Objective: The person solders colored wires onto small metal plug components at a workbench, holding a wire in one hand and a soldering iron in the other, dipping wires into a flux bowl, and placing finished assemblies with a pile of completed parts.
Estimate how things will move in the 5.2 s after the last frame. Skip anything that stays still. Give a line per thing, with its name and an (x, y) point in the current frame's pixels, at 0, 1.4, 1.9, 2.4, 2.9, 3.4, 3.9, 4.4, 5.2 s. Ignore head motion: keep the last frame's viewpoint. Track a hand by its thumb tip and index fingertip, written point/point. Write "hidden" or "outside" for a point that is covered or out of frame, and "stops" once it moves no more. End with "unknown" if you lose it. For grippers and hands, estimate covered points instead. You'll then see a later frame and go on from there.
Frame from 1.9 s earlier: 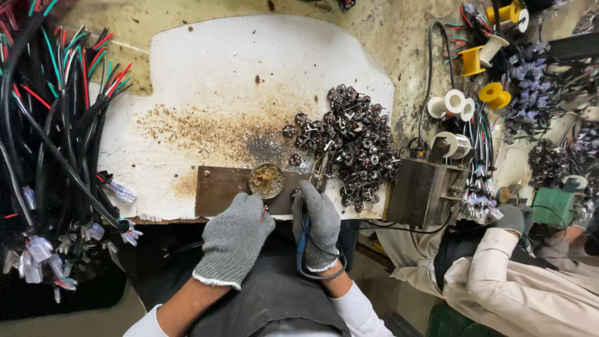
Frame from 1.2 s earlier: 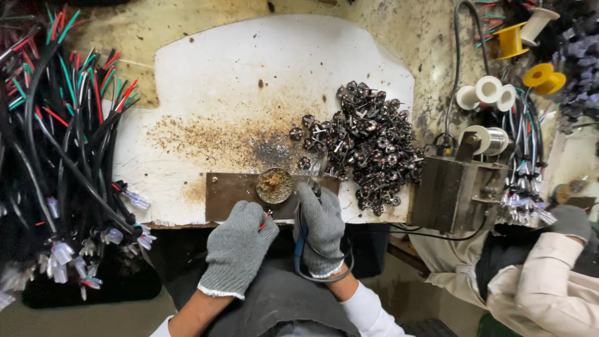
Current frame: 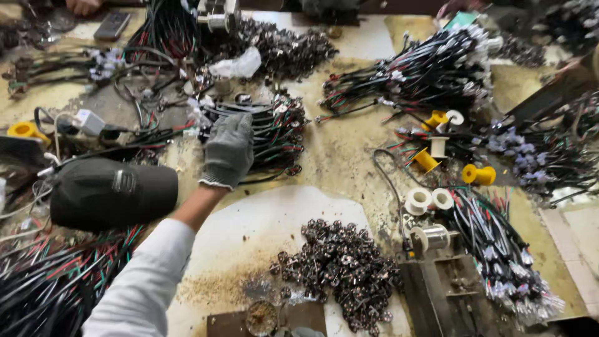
left hand: (248, 133)/(248, 115) outside outside outside outside outside outside outside outside
right hand: outside/(270, 332) outside outside outside outside outside outside outside/(301, 328) outside/(284, 334)

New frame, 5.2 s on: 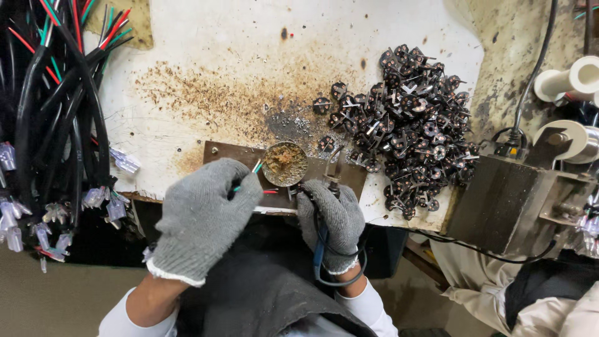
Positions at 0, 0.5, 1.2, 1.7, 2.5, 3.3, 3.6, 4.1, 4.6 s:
blue-handled soldering iron: (324, 217) (312, 223) (345, 255) (344, 258) (338, 256) (346, 257) (348, 250) (390, 225) (366, 229)
black cable with red, green and white wires: (234, 191) (253, 212) (266, 224) (267, 226) (271, 223) (269, 223) (268, 224) (272, 217) (273, 216)
small round black metal plug component: (296, 191) (285, 197) (281, 196) (282, 197) (282, 195) (280, 197) (282, 195) stops
left hand: (269, 184)/(259, 186) (269, 206)/(266, 197) (282, 218)/(276, 209) (284, 216)/(278, 210) (285, 220)/(278, 210) (284, 217)/(277, 211) (284, 216)/(277, 209) (288, 207)/(279, 204) (287, 211)/(278, 208)
right hand: (302, 194)/(308, 184) (286, 208)/(299, 194) (320, 255)/(327, 236) (319, 248)/(322, 229) (360, 264)/(361, 241) (321, 251)/(325, 231) (319, 240)/(321, 226) (379, 211)/(385, 198) (354, 208)/(364, 195)

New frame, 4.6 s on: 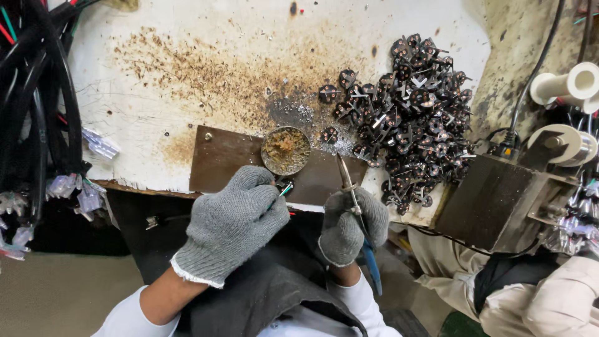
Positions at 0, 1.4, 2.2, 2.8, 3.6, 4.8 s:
blue-handled soldering iron: (360, 223) (342, 236) (337, 226) (317, 209) (298, 227) (326, 224)
black cable with red, green and white wires: (267, 209) (268, 216) (272, 238) (243, 184) (256, 198) (259, 212)
small round black metal plug component: (284, 184) (282, 196) (291, 215) (288, 210) (286, 203) (275, 192)
left hand: (283, 203)/(273, 200) (285, 234)/(283, 215) (288, 240)/(287, 225) (269, 179)/(256, 182) (272, 192)/(273, 190) (273, 208)/(264, 201)
right hand: (349, 201)/(359, 188) (307, 236)/(330, 217) (298, 234)/(320, 208) (303, 178)/(306, 171) (278, 208)/(288, 203) (312, 209)/(326, 192)

